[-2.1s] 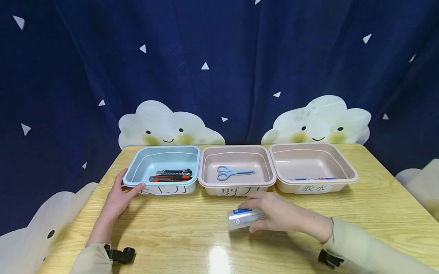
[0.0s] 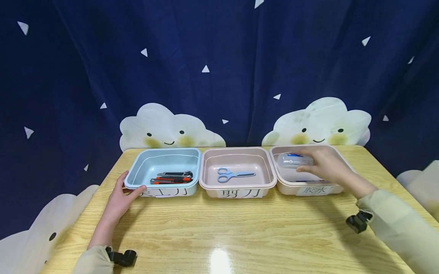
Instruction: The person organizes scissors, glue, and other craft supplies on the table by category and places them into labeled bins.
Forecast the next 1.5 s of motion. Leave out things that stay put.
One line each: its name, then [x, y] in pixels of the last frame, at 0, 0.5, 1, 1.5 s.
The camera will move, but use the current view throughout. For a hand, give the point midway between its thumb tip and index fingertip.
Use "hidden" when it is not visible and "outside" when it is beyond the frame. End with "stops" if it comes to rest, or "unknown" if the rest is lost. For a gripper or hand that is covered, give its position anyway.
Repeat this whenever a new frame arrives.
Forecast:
clear glue bottle with blue label: [295, 160] [298, 160] [297, 168] [296, 173]
right hand: [295, 161] [297, 161] [296, 169] [296, 175]

